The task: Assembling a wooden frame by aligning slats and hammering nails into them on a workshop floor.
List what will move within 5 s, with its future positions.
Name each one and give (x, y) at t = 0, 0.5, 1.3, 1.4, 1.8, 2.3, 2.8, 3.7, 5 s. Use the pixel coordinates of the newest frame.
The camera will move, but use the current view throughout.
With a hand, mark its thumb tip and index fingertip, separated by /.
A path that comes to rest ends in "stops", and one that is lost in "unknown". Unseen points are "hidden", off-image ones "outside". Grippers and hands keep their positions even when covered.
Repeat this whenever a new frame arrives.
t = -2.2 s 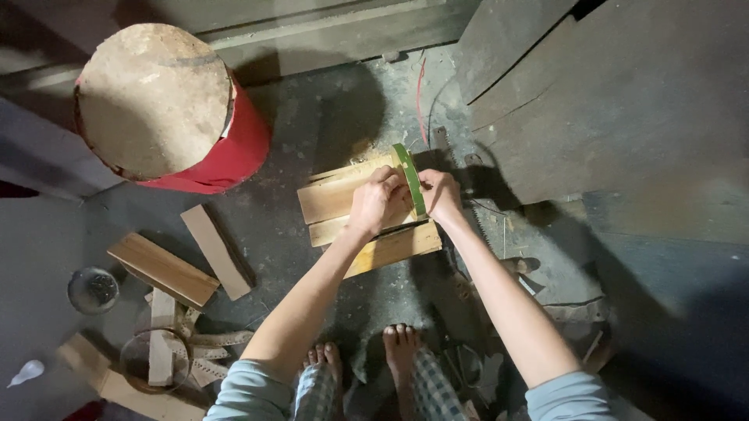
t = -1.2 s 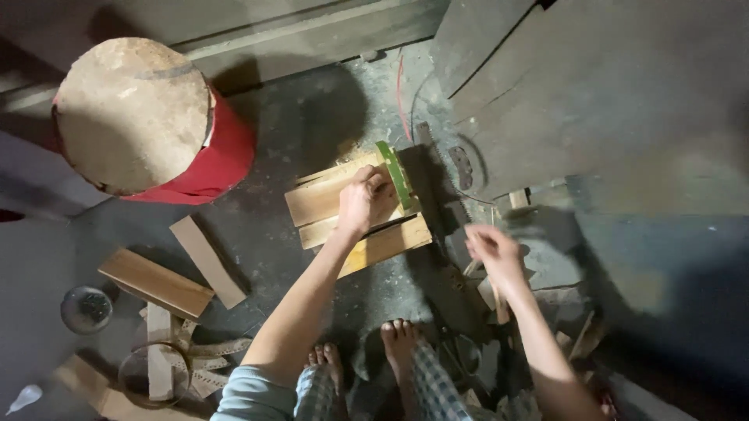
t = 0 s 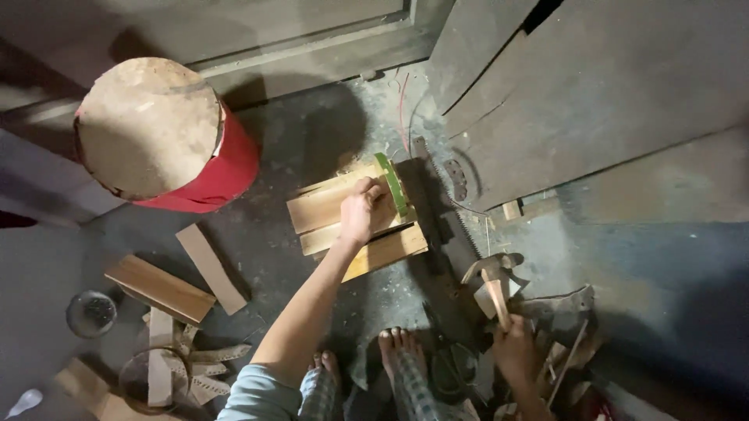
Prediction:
claw hammer with wooden handle: (495, 287) (471, 214) (397, 200) (397, 201) (404, 203) (405, 204) (407, 203) (418, 203) (425, 203)
right hand: (502, 328)/(508, 319) (480, 256)/(477, 250) (431, 242)/(433, 231) (432, 241)/(429, 230) (438, 243)/(434, 227) (435, 243)/(433, 228) (435, 241)/(433, 227) (441, 239)/(436, 223) (443, 238)/(438, 225)

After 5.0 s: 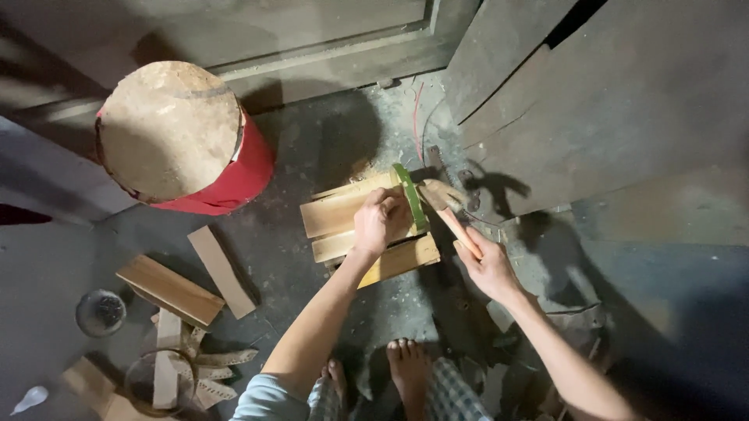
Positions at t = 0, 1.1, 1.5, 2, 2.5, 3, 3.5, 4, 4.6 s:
claw hammer with wooden handle: (448, 214) (479, 265) (475, 280) (468, 287) stops
left hand: (406, 208)/(405, 207) (404, 209)/(402, 203) (402, 213)/(401, 206) (404, 209)/(405, 209) (402, 209)/(402, 208) (379, 208)/(379, 204) (394, 221)/(375, 191) (393, 217)/(383, 199) (400, 211)/(397, 204)
right hand: (460, 248)/(455, 235) (494, 300)/(501, 277) (489, 306)/(495, 286) (421, 212)/(412, 203) (423, 209)/(408, 196) (413, 208)/(404, 202) (401, 204)/(403, 207) (404, 201)/(401, 199) (403, 206)/(404, 207)

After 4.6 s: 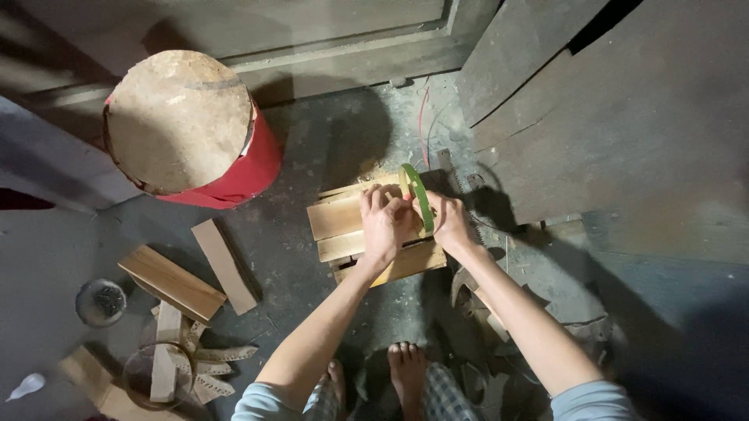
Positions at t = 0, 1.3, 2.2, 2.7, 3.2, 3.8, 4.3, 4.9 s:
claw hammer with wooden handle: (475, 292) (475, 292) (500, 275) (458, 209) stops
right hand: (415, 208)/(416, 210) (470, 242)/(465, 239) (505, 301)/(505, 288) (462, 231)/(456, 216) (460, 229)/(449, 214) (461, 228)/(451, 217) (461, 229)/(452, 221) (458, 232)/(448, 222)

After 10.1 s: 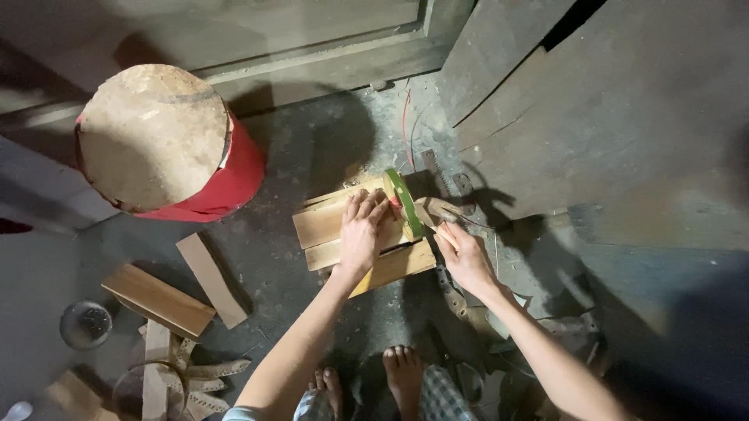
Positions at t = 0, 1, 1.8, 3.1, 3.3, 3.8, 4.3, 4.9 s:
right hand: (438, 241)/(434, 228) (440, 235)/(437, 222) (437, 235)/(429, 219) (438, 233)/(435, 216) (441, 229)/(439, 211) (437, 231)/(433, 213) stops

